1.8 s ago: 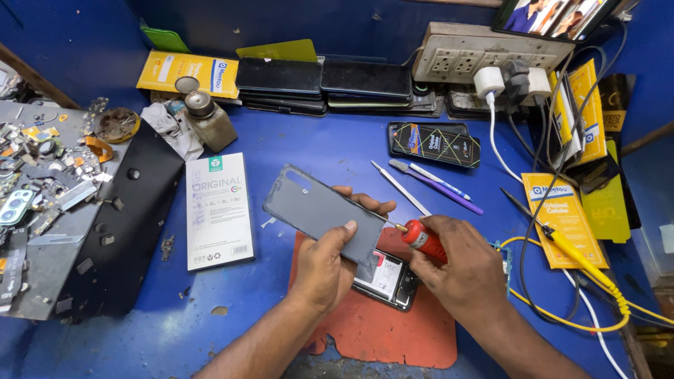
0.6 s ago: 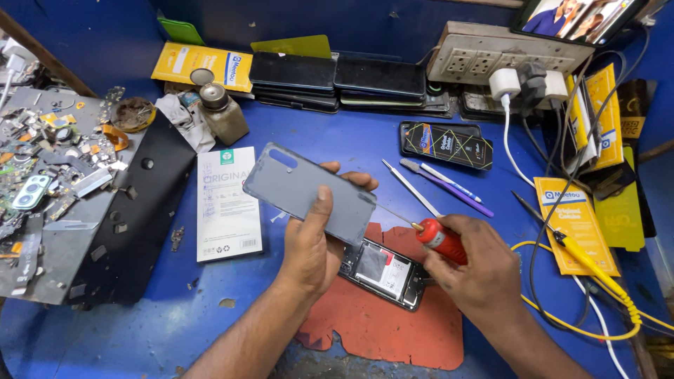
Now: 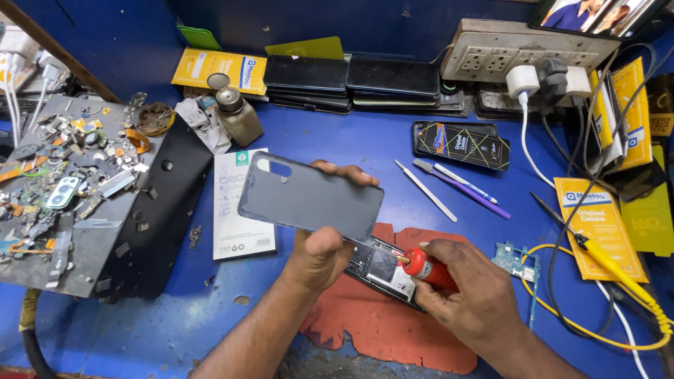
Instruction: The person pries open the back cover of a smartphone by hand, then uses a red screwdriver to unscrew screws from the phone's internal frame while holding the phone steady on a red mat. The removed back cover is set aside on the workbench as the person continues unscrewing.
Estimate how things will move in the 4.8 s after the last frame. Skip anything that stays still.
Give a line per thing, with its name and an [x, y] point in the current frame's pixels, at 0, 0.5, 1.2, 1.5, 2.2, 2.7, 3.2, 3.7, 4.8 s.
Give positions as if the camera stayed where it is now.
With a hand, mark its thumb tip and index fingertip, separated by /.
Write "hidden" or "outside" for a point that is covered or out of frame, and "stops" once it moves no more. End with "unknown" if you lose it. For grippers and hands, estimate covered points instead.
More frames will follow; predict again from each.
gray phone back cover: [311, 198] [339, 215] [344, 217] [326, 211] [318, 180] [347, 170] stops
red screwdriver-like tool with thin metal tip: [429, 270] [421, 279] [427, 278] [431, 274] [483, 224] [497, 226] [512, 270] [474, 368] outside
black smartphone with exposed battery: [379, 267] [379, 267] [379, 267] [379, 267] [379, 267] [379, 267] [406, 284] [403, 305] [404, 317]
left hand: [330, 242]/[332, 170] [366, 267]/[360, 186] [375, 282]/[365, 191] [354, 287]/[343, 185] [343, 183]/[335, 172] [387, 258]/[391, 222] [403, 318]/[386, 265] [402, 336]/[382, 286] [397, 339]/[385, 295]
right hand: [419, 281]/[428, 248] [410, 292]/[421, 254] [416, 292]/[426, 255] [421, 290]/[431, 248] [467, 233]/[482, 205] [476, 233]/[499, 207] [492, 280]/[519, 250] [458, 376]/[483, 350] outside/[484, 358]

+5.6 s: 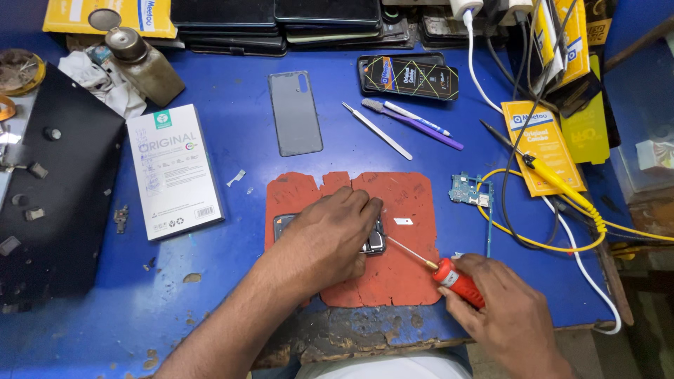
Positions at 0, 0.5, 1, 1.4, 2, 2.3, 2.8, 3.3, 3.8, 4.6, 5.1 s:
red screwdriver-like tool with thin metal tip: [457, 282] [468, 279] [477, 287] [473, 280] [470, 286] [466, 293] [468, 306] [487, 309] [473, 302] [445, 304] [431, 309]
black smartphone with exposed battery: [330, 235] [335, 229] [342, 232] [341, 232] [344, 232] [350, 236] [356, 244] [368, 243] [354, 247] [352, 239] [354, 238]
left hand: [350, 250]/[370, 207] [353, 242]/[377, 202] [362, 250]/[384, 208] [366, 250]/[380, 208] [367, 249]/[382, 203] [379, 248]/[385, 207] [394, 259]/[392, 212] [365, 258]/[376, 228] [349, 280]/[345, 258] [342, 280]/[343, 250] [343, 277]/[334, 244]
right hand: [444, 294]/[463, 261] [457, 292]/[471, 255] [467, 304]/[476, 266] [461, 294]/[475, 257] [459, 299]/[474, 264] [455, 306]/[472, 270] [451, 316]/[471, 281] [466, 319]/[489, 285] [454, 311]/[478, 281] [432, 315]/[450, 281] [419, 322]/[435, 288]

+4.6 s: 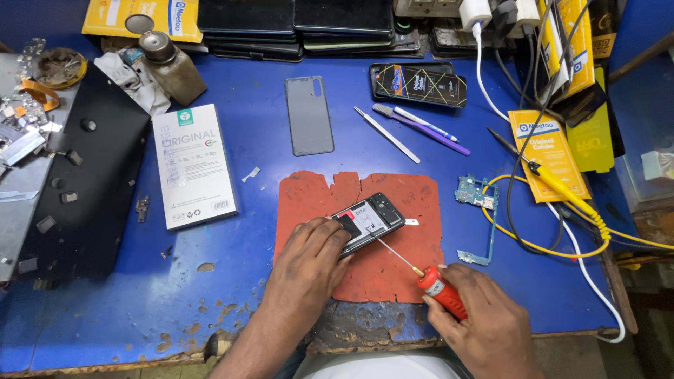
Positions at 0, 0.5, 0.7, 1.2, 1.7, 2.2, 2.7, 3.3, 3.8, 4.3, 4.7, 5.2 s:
red screwdriver-like tool with thin metal tip: [441, 292] [428, 296] [419, 301] [452, 291] [459, 306] [421, 315] [411, 318] [418, 325] [420, 334] stops
black smartphone with exposed battery: [356, 226] [357, 226] [355, 227] [356, 232] [365, 241] [350, 240] [345, 237] [345, 242] [361, 240] [356, 236] stops
left hand: [345, 265]/[347, 236] [346, 262]/[339, 230] [346, 263]/[336, 229] [331, 266]/[333, 229] [340, 286]/[340, 247] [341, 295]/[313, 239] [336, 292]/[307, 235] [326, 303]/[309, 244] [354, 304]/[329, 251] [349, 297]/[322, 245] stops
right hand: [429, 302]/[447, 270] [417, 308]/[432, 277] [409, 310]/[424, 279] [435, 300]/[459, 267] [442, 316]/[463, 282] [412, 325]/[424, 290] [405, 329]/[412, 292] [404, 339]/[418, 302] [415, 347]/[425, 309] [411, 345]/[423, 311] stops

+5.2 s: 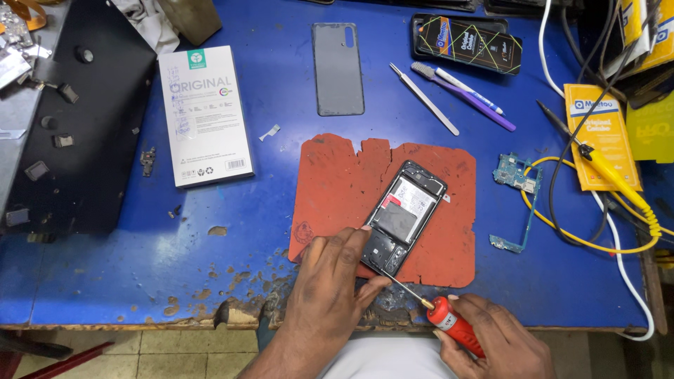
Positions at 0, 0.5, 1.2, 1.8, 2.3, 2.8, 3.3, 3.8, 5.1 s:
red screwdriver-like tool with thin metal tip: [453, 323] [454, 326] [444, 314] [445, 312] [445, 312] [446, 311] [445, 310] [455, 311] [476, 321]
black smartphone with exposed battery: [401, 218] [402, 220] [403, 219] [403, 218] [404, 218] [408, 220] [409, 220] [414, 219] [424, 223]
left hand: [387, 286]/[364, 227] [385, 288]/[368, 230] [387, 286]/[366, 222] [388, 285]/[363, 220] [388, 288]/[363, 221] [391, 288]/[368, 220] [392, 288]/[369, 218] [390, 284]/[380, 219] [398, 290]/[400, 232]
right hand: [439, 334]/[458, 299] [441, 335]/[459, 300] [437, 327]/[450, 288] [437, 329]/[452, 287] [437, 326]/[451, 286] [437, 326]/[451, 285] [435, 324]/[450, 284] [444, 327]/[457, 282] [465, 335]/[479, 294]

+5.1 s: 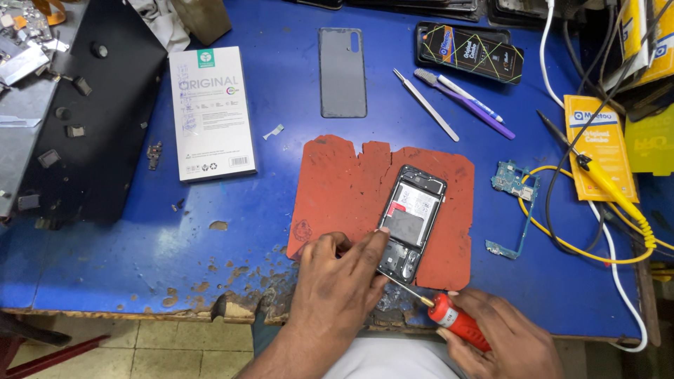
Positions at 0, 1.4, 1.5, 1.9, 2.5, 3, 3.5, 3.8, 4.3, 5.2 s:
red screwdriver-like tool with thin metal tip: [456, 321] [468, 314] [467, 316] [472, 315] [465, 259] [507, 275] [524, 303] [518, 304] [528, 305] [528, 311]
black smartphone with exposed battery: [408, 222] [408, 221] [410, 220] [410, 221] [407, 223] [410, 227] [398, 234] [396, 237] [392, 228] [391, 228]
left hand: [381, 286]/[383, 229] [386, 280]/[382, 221] [387, 280]/[383, 221] [387, 279]/[384, 221] [404, 300]/[404, 259] [370, 252]/[429, 196] [387, 272]/[393, 212] [394, 270]/[402, 202] [405, 257]/[393, 206] [403, 257]/[392, 204]
right hand: [446, 334]/[461, 295] [453, 326]/[470, 288] [454, 327]/[470, 289] [457, 325]/[474, 287] [459, 249]/[448, 226] [491, 284]/[503, 248] [504, 314]/[529, 278] [499, 313]/[523, 279] [511, 319]/[533, 282] [511, 321]/[531, 288]

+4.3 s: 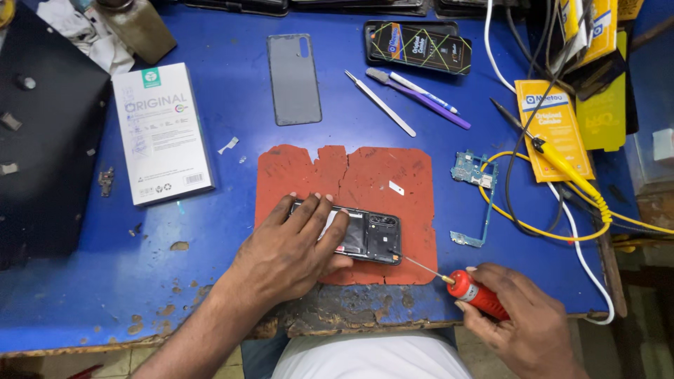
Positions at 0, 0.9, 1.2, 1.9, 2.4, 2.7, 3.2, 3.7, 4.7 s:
red screwdriver-like tool with thin metal tip: [476, 294] [476, 300] [479, 298] [485, 305] [486, 300] [473, 299] [379, 334] [331, 358] [348, 366]
left hand: [349, 261]/[337, 211] [348, 261]/[335, 210] [345, 259]/[335, 208] [347, 266]/[335, 212] [348, 267]/[336, 211] [341, 272]/[331, 205] [340, 279]/[372, 289] [331, 295]/[357, 298] [366, 300]/[382, 309]
right hand: [462, 309]/[479, 271] [463, 312]/[477, 277] [464, 312]/[479, 277] [475, 318]/[486, 282] [474, 314]/[488, 278] [457, 313]/[470, 273] [391, 318]/[389, 291] [389, 202]/[393, 197] [390, 293]/[385, 285]

